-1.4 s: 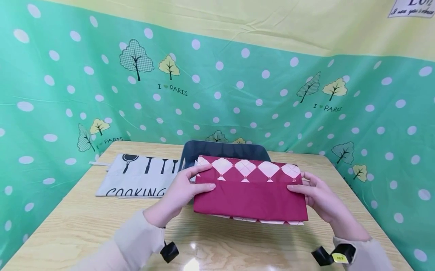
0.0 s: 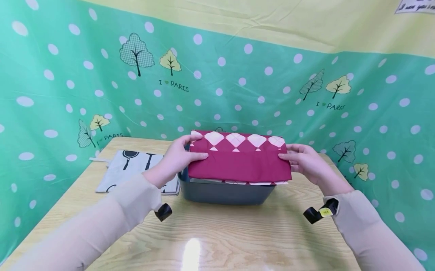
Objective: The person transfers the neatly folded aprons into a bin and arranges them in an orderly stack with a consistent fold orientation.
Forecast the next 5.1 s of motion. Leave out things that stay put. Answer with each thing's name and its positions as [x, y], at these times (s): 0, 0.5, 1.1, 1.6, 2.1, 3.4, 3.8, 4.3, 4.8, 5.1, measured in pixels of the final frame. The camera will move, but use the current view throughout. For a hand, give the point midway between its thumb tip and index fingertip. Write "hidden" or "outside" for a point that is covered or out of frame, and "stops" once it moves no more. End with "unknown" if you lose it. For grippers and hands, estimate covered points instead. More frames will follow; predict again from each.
folded burgundy apron with white diamonds: [239, 157] [235, 151] [233, 153] [230, 158] [223, 169] stops
left hand: [201, 145] [195, 137] [194, 140] [191, 144] [186, 148] [181, 146] [177, 154] [170, 172] [170, 186] [167, 190]
right hand: [278, 152] [273, 143] [269, 148] [264, 154] [268, 155] [263, 149] [253, 157] [239, 178] [229, 191] [223, 195]

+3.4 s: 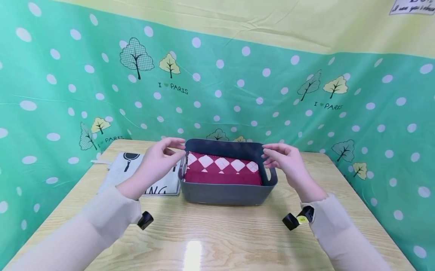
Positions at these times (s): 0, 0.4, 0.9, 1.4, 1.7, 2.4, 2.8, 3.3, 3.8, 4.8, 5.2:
left hand: [181, 146] [177, 155] [170, 172] [170, 186] [167, 191] [155, 195] [146, 191] [135, 183] [127, 180] [116, 174] [115, 177]
right hand: [262, 149] [252, 157] [238, 178] [228, 190] [223, 194] [215, 201] [209, 204] [201, 202] [191, 199] [180, 197] [180, 198]

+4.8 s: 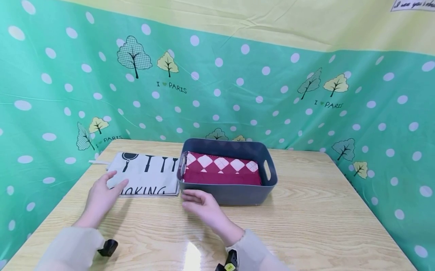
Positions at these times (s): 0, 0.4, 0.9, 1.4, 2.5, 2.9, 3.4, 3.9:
folded white COOKING apron with utensil print: [141, 174] [141, 174] [141, 174] [142, 174] [139, 185] [140, 190] [140, 194] [139, 197]
left hand: [114, 175] [113, 178] [116, 184] [115, 189] [111, 197] [109, 202] [108, 209] [107, 215]
right hand: [179, 198] [178, 198] [178, 202] [178, 204] stops

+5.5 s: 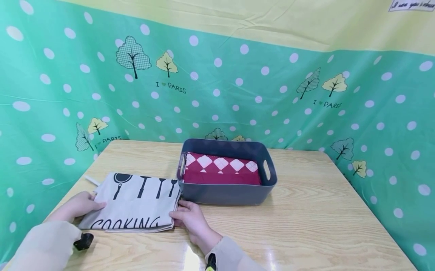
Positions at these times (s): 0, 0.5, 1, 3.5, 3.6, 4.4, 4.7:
folded white COOKING apron with utensil print: [133, 202] [132, 203] [133, 203] [143, 183] [144, 183] [178, 185] [187, 184]
right hand: [171, 210] [167, 211] [167, 211] [191, 181] [193, 180] [226, 176] [234, 174]

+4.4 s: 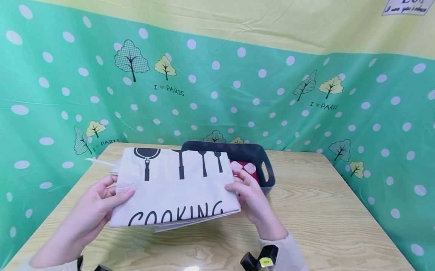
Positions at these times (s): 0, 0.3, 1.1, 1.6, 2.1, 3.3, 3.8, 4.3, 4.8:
folded white COOKING apron with utensil print: [176, 187] [185, 186] [208, 187] [218, 189] [226, 190] [230, 169] [230, 156] [230, 149] [228, 151]
left hand: [127, 187] [136, 187] [162, 187] [172, 185] [179, 183] [185, 161] [186, 148] [188, 139] [188, 142]
right hand: [224, 178] [232, 176] [254, 181] [262, 184] [269, 186] [274, 165] [272, 152] [268, 145] [264, 149]

